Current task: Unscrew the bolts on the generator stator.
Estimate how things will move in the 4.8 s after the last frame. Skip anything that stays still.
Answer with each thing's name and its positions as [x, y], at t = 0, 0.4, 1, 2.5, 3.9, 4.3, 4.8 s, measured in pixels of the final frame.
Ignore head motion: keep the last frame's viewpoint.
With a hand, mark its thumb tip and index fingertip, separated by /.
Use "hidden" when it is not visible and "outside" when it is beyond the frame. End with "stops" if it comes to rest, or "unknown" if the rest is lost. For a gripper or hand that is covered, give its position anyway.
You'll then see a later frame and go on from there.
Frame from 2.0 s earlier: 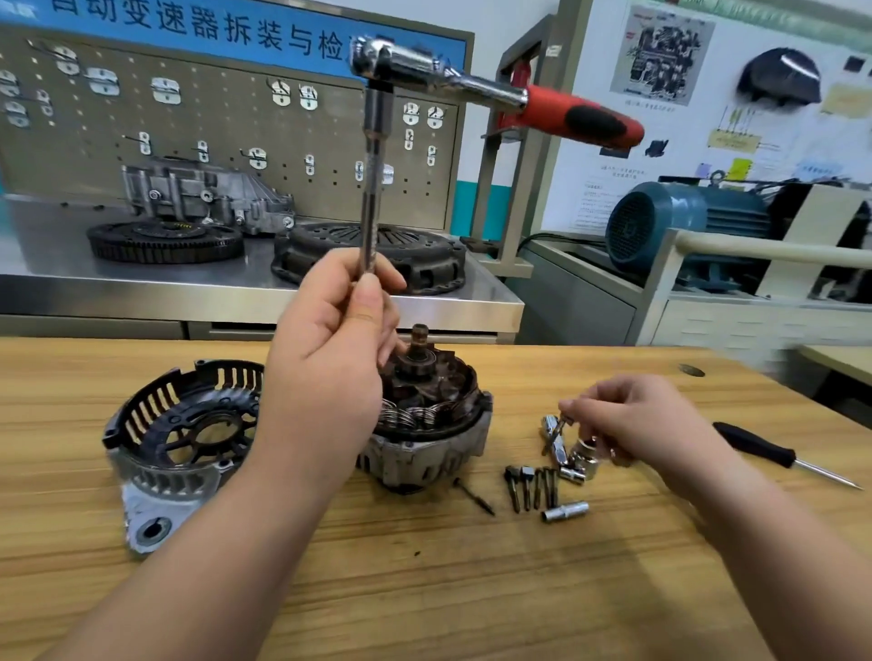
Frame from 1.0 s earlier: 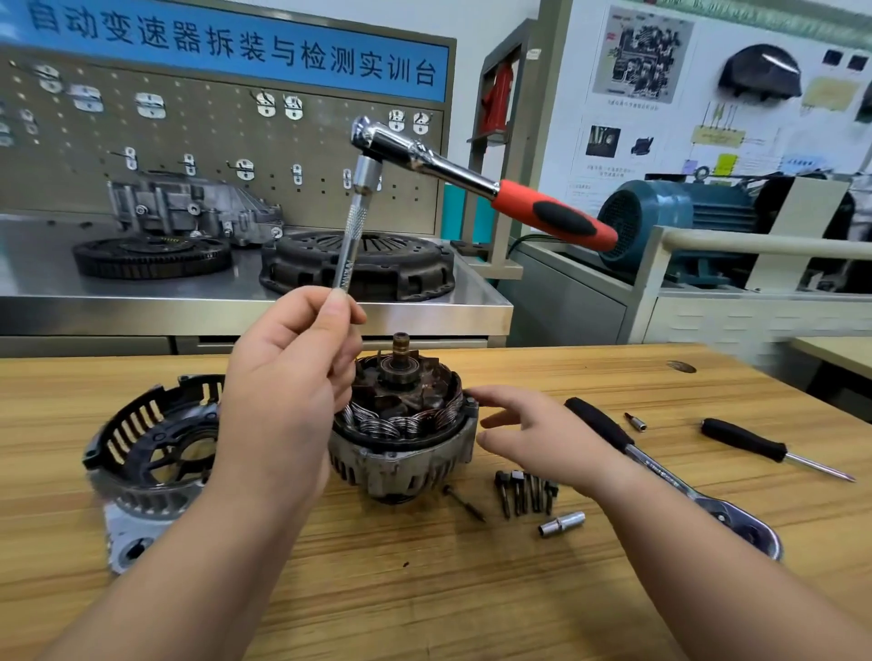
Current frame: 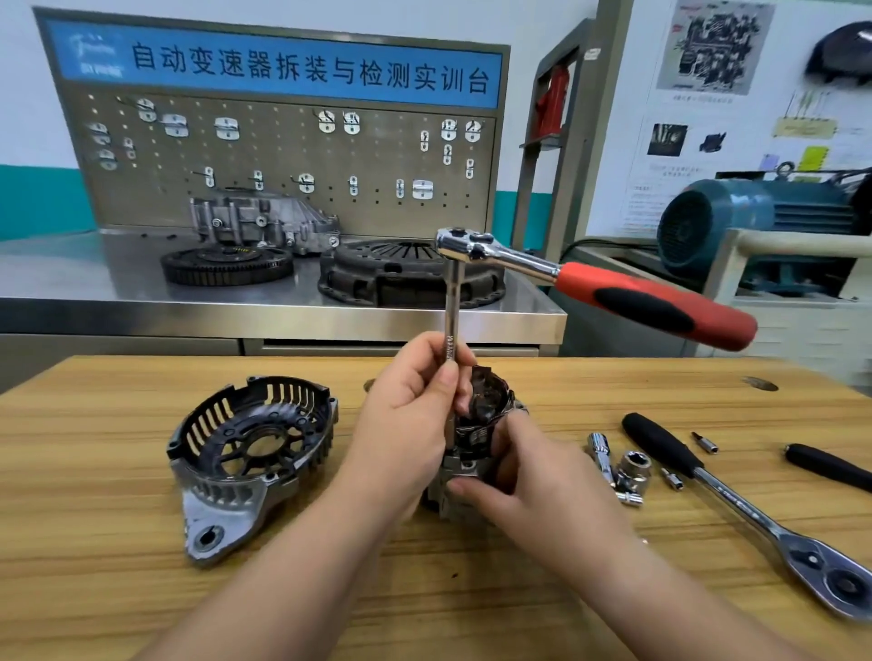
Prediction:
red-handled ratchet wrench with extension and socket: [525, 264] [524, 261] [523, 253] [656, 260] [633, 258] [635, 252] [596, 244]
left hand: [455, 365]/[489, 370] [461, 369]/[493, 369] [468, 374]/[494, 372] [505, 469]/[494, 415] [504, 467]/[498, 414] [510, 466]/[501, 418] [503, 467]/[504, 408]
right hand: [442, 481]/[494, 456] [449, 475]/[491, 467] [504, 214]/[464, 211] [621, 186]/[559, 216] [555, 217]/[539, 240] [541, 225]/[554, 243] [522, 204]/[525, 241]

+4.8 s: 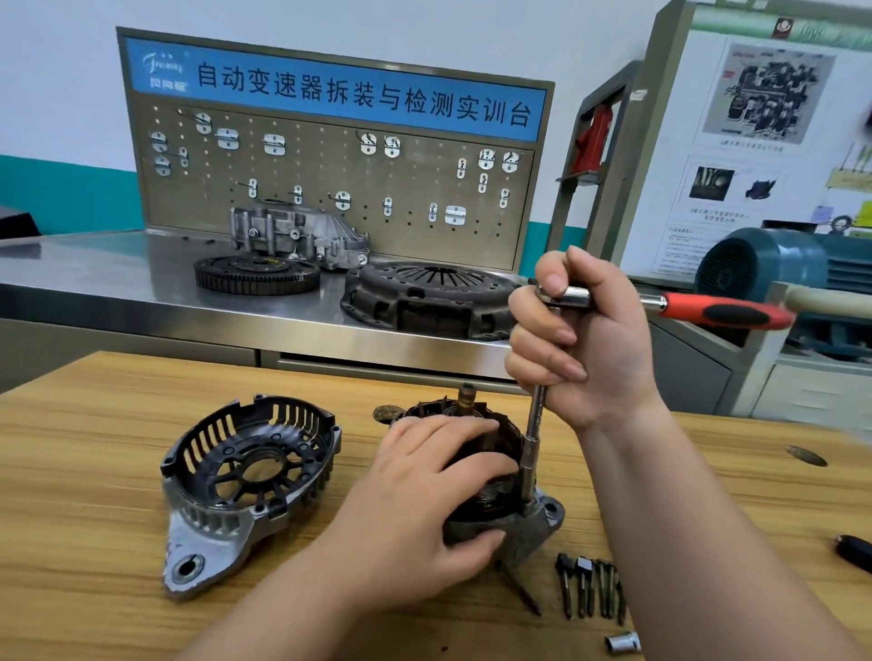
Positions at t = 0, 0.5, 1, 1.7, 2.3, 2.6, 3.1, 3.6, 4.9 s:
red-handled ratchet wrench with extension and socket: [634, 301] [623, 313] [629, 318] [592, 307] [588, 305] [576, 337] [604, 313] [575, 300] [555, 295]
left hand: [509, 534]/[516, 464] [513, 452]/[517, 471] [515, 452]/[515, 478] [506, 445]/[508, 473] [508, 442]/[504, 474] [520, 454]/[515, 468] [508, 456]/[505, 463] [500, 448]/[491, 485] [507, 449]/[512, 489]
right hand: [554, 249]/[553, 290] [579, 270]/[525, 273] [596, 273]/[527, 239] [586, 280]/[503, 250] [585, 286]/[502, 251] [534, 302]/[515, 244] [564, 281]/[523, 233] [586, 280]/[488, 269] [565, 283]/[490, 245]

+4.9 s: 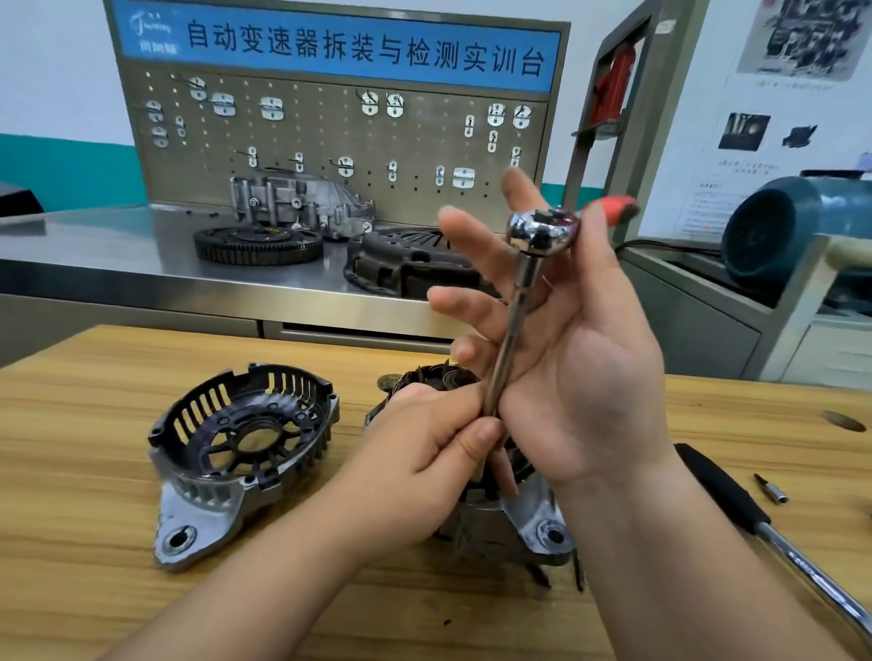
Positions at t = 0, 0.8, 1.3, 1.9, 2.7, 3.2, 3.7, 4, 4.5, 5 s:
red-handled ratchet wrench with extension and socket: [565, 228] [621, 252] [618, 253] [608, 258] [638, 248] [629, 263] [632, 243] [588, 229] [637, 242] [629, 244]
left hand: [510, 412]/[516, 456] [513, 418]/[508, 434] [510, 419]/[514, 430] [516, 417]/[514, 437] [520, 418]/[509, 440] [522, 420]/[518, 434] [513, 411]/[514, 432] [510, 409]/[514, 444] [517, 410]/[513, 428] [516, 405]/[525, 414]
right hand: [577, 211]/[487, 172] [550, 210]/[533, 131] [544, 217]/[536, 129] [518, 223]/[524, 137] [576, 210]/[537, 128] [534, 224]/[548, 131] [574, 210]/[527, 141] [597, 205]/[491, 170] [581, 203]/[545, 133] [559, 215]/[564, 119]

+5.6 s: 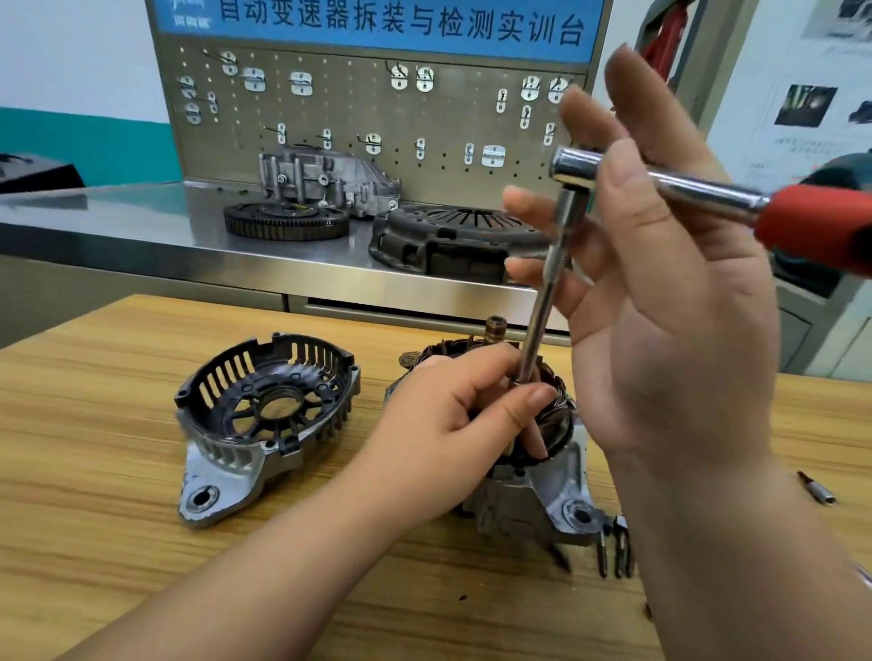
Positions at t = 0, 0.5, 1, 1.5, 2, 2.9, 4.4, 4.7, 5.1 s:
red-handled ratchet wrench with extension and socket: [688, 191] [697, 173] [631, 171] [635, 175] [709, 195] [642, 171] [688, 181] [629, 170] [677, 184]
generator body with stator and rotor: [484, 436] [487, 437] [489, 436] [487, 438] [488, 436] [487, 437] [502, 431] [497, 429] [494, 429]
left hand: [549, 377]/[544, 391] [550, 378]/[538, 403] [545, 376]/[540, 405] [540, 365]/[540, 399] [551, 376]/[548, 396] [550, 382]/[541, 411] [551, 375]/[547, 398] [549, 377]/[546, 420] [552, 370]/[550, 402]
right hand: [601, 158]/[595, 69] [634, 150]/[588, 90] [647, 150]/[548, 137] [650, 154]/[549, 131] [645, 138]/[595, 52] [664, 138]/[533, 119] [628, 143]/[585, 42] [665, 137]/[519, 133] [597, 150]/[532, 85]

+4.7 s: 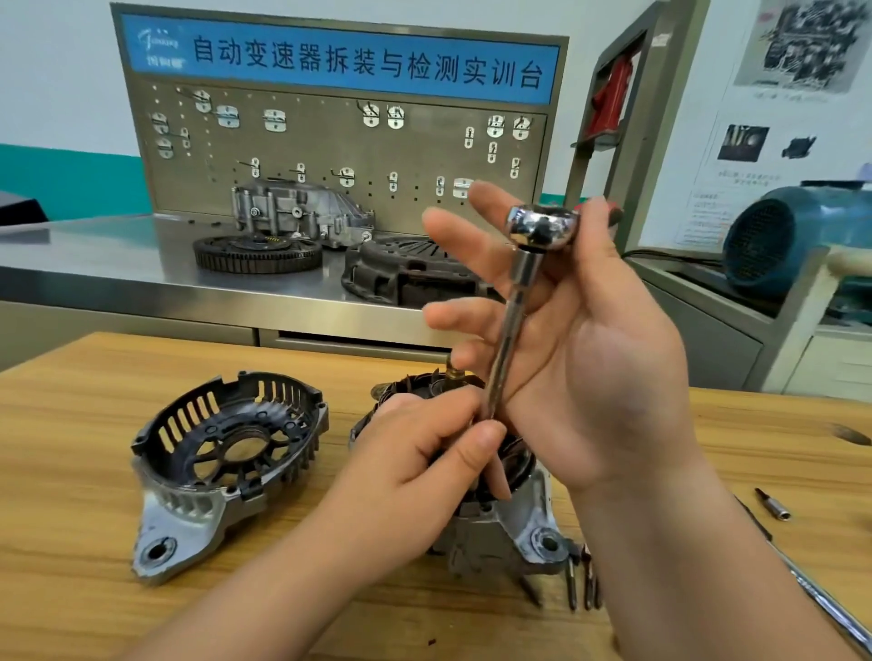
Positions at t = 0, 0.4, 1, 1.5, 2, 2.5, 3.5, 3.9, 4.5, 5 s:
red-handled ratchet wrench with extension and socket: [559, 226] [599, 241] [619, 243] [626, 240] [575, 221] [563, 226] [623, 238] [578, 221] [621, 232] [586, 224]
left hand: [500, 417]/[503, 457] [502, 410]/[506, 438] [505, 414]/[507, 439] [500, 422]/[499, 445] [503, 424]/[497, 453] [500, 413]/[505, 452] [506, 427]/[499, 443] [506, 426]/[496, 434] [504, 432]/[494, 434] [499, 430]/[502, 469]
right hand: [584, 201]/[459, 193] [520, 217]/[466, 155] [562, 222]/[516, 159] [537, 248]/[478, 249] [580, 209]/[490, 197] [583, 215]/[488, 210] [548, 207]/[518, 153] [565, 202]/[495, 185] [553, 209]/[512, 167] [595, 203]/[478, 198]

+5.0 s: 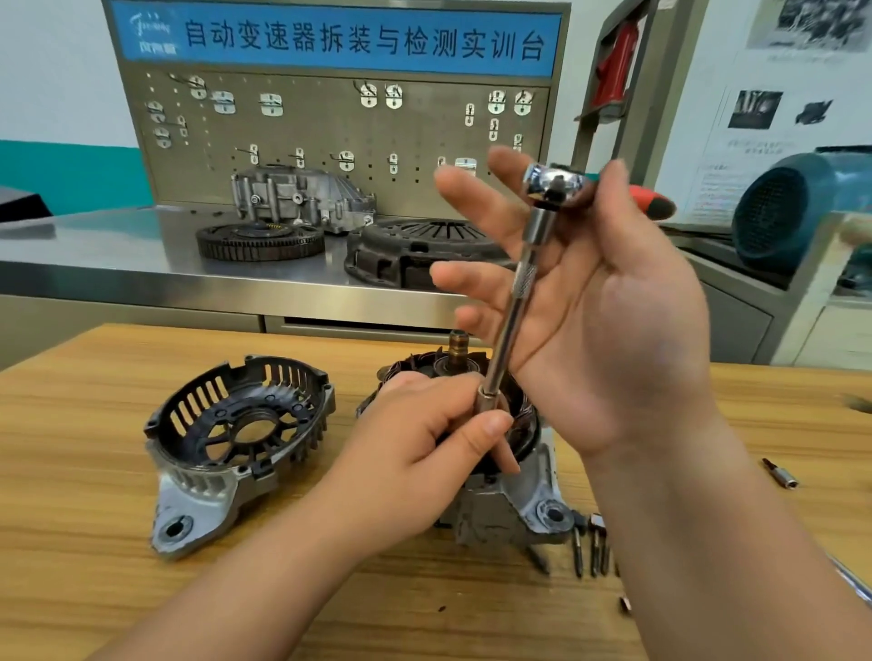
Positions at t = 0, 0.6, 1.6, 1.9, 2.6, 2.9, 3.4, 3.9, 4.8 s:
red-handled ratchet wrench with extension and socket: [586, 189] [588, 191] [608, 198] [592, 194] [618, 189] [632, 199] [607, 204] [623, 193] [621, 200]
left hand: [502, 402]/[506, 441] [503, 392]/[512, 413] [507, 389]/[502, 405] [501, 386]/[499, 416] [505, 399]/[510, 417] [506, 390]/[511, 417] [501, 394]/[508, 407] [498, 391]/[495, 421] [500, 380]/[507, 413]
right hand: [595, 167]/[474, 166] [607, 166]/[477, 163] [539, 169]/[517, 94] [580, 163]/[487, 148] [564, 167]/[503, 103] [580, 165]/[517, 104] [537, 169]/[503, 107] [562, 167]/[513, 116] [559, 167]/[494, 109]

